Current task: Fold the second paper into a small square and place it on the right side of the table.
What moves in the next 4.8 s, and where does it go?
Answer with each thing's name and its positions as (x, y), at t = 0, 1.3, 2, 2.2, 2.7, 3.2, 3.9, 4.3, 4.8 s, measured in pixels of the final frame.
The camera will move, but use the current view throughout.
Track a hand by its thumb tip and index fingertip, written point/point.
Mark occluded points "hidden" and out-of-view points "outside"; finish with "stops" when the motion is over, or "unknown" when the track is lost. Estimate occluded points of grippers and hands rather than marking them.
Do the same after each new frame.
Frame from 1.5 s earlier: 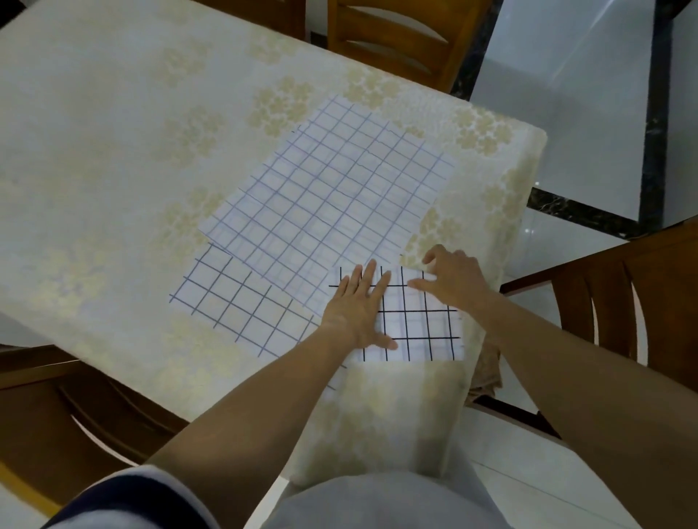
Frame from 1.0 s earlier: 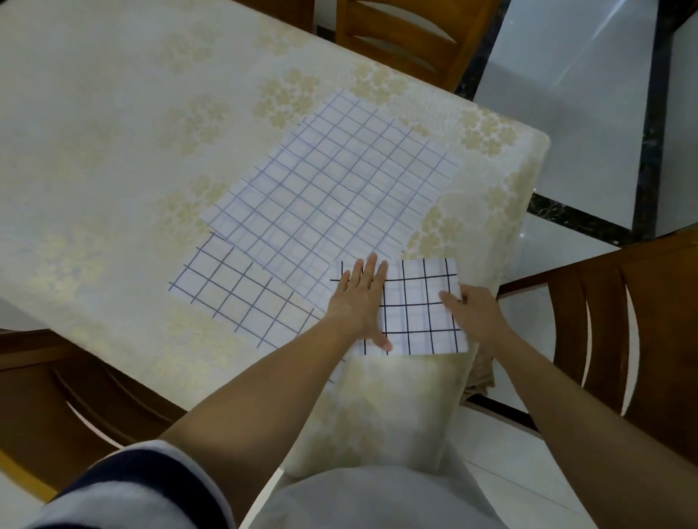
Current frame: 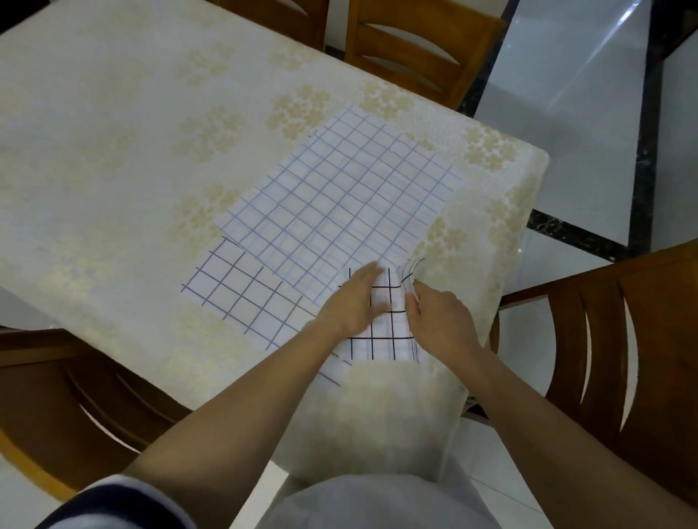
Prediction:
small folded white grid paper: (387, 314) (373, 315) (373, 315) (373, 315) (375, 314) (377, 314) (376, 315) (378, 323) (386, 312)
left hand: (392, 304)/(377, 265) (347, 265)/(340, 279) (374, 331)/(370, 275) (367, 343)/(371, 269) (357, 357)/(372, 271) (380, 347)/(370, 265) (381, 304)/(370, 258) (389, 276)/(389, 266) (345, 272)/(344, 283)
right hand: (410, 291)/(409, 284) (367, 334)/(375, 285) (364, 338)/(382, 277) (366, 342)/(384, 275) (392, 323)/(391, 276) (384, 332)/(389, 271) (390, 300)/(413, 284) (392, 302)/(393, 294) (417, 284)/(429, 297)

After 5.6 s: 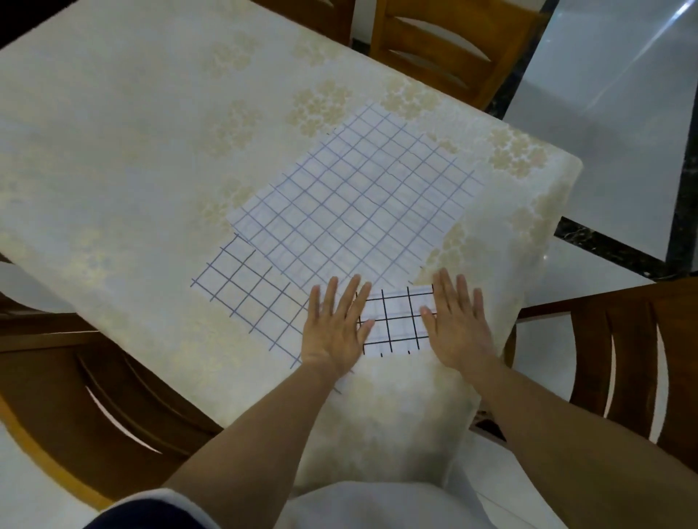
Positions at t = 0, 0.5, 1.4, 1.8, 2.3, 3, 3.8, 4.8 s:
small folded white grid paper: (397, 320) (396, 321) (400, 323) (403, 333) (373, 320) (358, 455) outside outside
left hand: (371, 317)/(360, 280) (373, 324)/(368, 289) (365, 310)/(356, 283) (375, 304)/(371, 294) (330, 286)/(334, 301) (294, 457)/(312, 452) outside outside
right hand: (426, 307)/(443, 276) (420, 317)/(427, 284) (433, 303)/(451, 274) (388, 306)/(396, 298) (421, 302)/(421, 317) (429, 427)/(416, 437) outside outside

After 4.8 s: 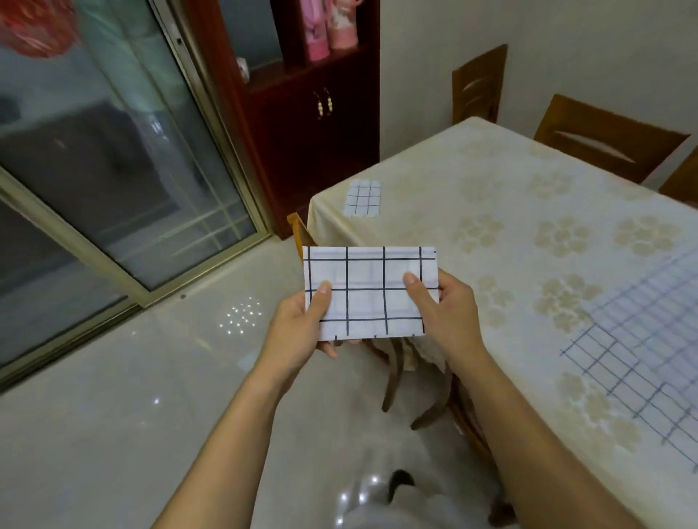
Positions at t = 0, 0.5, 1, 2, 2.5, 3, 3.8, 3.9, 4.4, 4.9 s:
small folded white grid paper: (370, 292) (279, 239) (213, 203) (238, 122) (297, 94) (369, 109) (419, 190) (421, 194) stops
left hand: (326, 282)/(345, 295) (226, 223)/(243, 236) (168, 183)/(169, 188) (211, 96)/(217, 99) (275, 62)/(282, 73) (356, 77)/(361, 82) (424, 160)/(426, 162) (427, 164)/(431, 166) (419, 171)/(443, 177) (418, 171)/(445, 177)
right hand: (409, 276)/(405, 274) (288, 214)/(288, 215) (206, 176)/(205, 179) (239, 98)/(238, 101) (289, 70)/(292, 74) (371, 87)/(371, 92) (402, 178)/(406, 184) (405, 182)/(409, 187) (418, 176)/(436, 183) (417, 174)/(434, 189)

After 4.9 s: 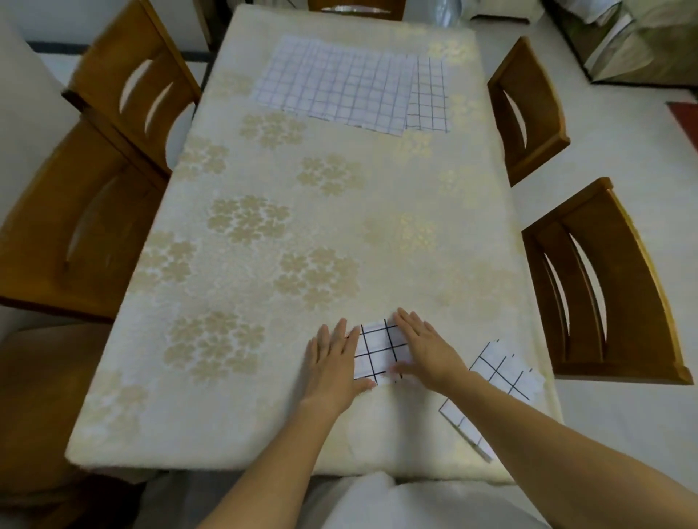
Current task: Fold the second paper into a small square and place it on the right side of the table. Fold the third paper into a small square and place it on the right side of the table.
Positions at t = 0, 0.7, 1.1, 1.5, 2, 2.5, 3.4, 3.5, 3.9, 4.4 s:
left hand: (373, 374)/(354, 322) (683, 413)/(660, 400) outside outside outside outside/(696, 86) outside outside outside outside
right hand: (386, 362)/(396, 311) outside/(696, 383) outside outside outside outside outside outside outside outside

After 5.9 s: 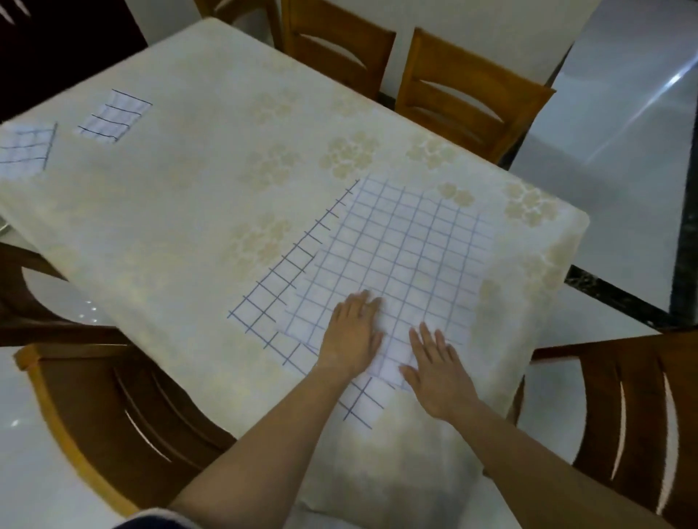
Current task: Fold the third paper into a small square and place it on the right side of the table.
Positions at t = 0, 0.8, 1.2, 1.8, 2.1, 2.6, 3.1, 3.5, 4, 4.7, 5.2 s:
large white grid paper sheet: (390, 281) (400, 322) (385, 330) (387, 340) (392, 338) (392, 341) (394, 348) (391, 344) stops
left hand: (382, 329)/(377, 297) (371, 335)/(369, 306) (371, 334)/(371, 286) (378, 354)/(369, 295) (391, 314)/(392, 285) (366, 293)/(366, 263) (386, 280)/(383, 252) (383, 278)/(382, 248) (333, 319)/(326, 288) (381, 364)/(378, 323) (372, 369)/(392, 288)
right hand: (404, 361)/(415, 328) (382, 361)/(435, 329) (435, 390)/(430, 319) (418, 369)/(439, 307) (407, 319)/(426, 290) (446, 316)/(465, 291) (449, 298)/(469, 276) (429, 293)/(447, 271) (444, 353)/(464, 327) (481, 382)/(523, 373) (488, 373)/(522, 388)

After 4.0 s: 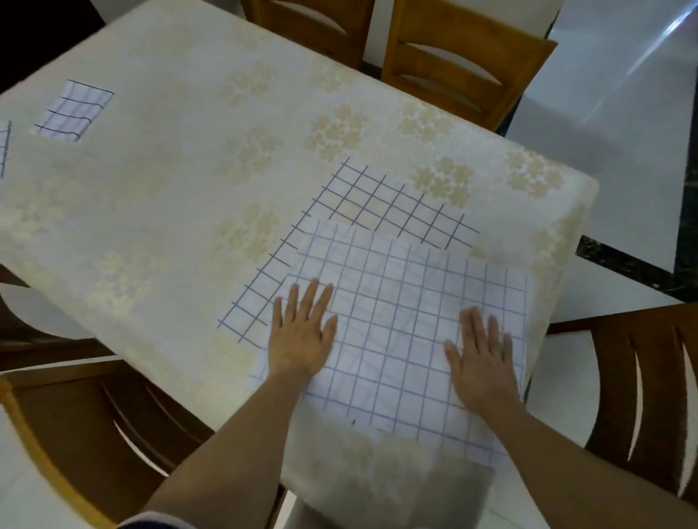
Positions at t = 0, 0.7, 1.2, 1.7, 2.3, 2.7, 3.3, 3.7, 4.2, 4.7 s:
large white grid paper sheet: (397, 333) (396, 335) (398, 333) (400, 334) (397, 336) (366, 325) (334, 329) (330, 322) (322, 321) (328, 320)
left hand: (331, 316)/(321, 284) (386, 361)/(379, 318) (376, 366)/(392, 278) (376, 362)/(393, 277) (376, 376)/(399, 285) (371, 333)/(393, 278) (274, 276)/(284, 271) (276, 295)/(282, 269) stops
right hand: (452, 343)/(472, 313) (492, 371)/(536, 357) (500, 359)/(535, 372) (515, 355)/(517, 364) (499, 326)/(489, 308) (389, 282)/(402, 249) (320, 329)/(343, 279) (304, 337)/(325, 287) (310, 321)/(329, 278) (366, 351)/(382, 313)

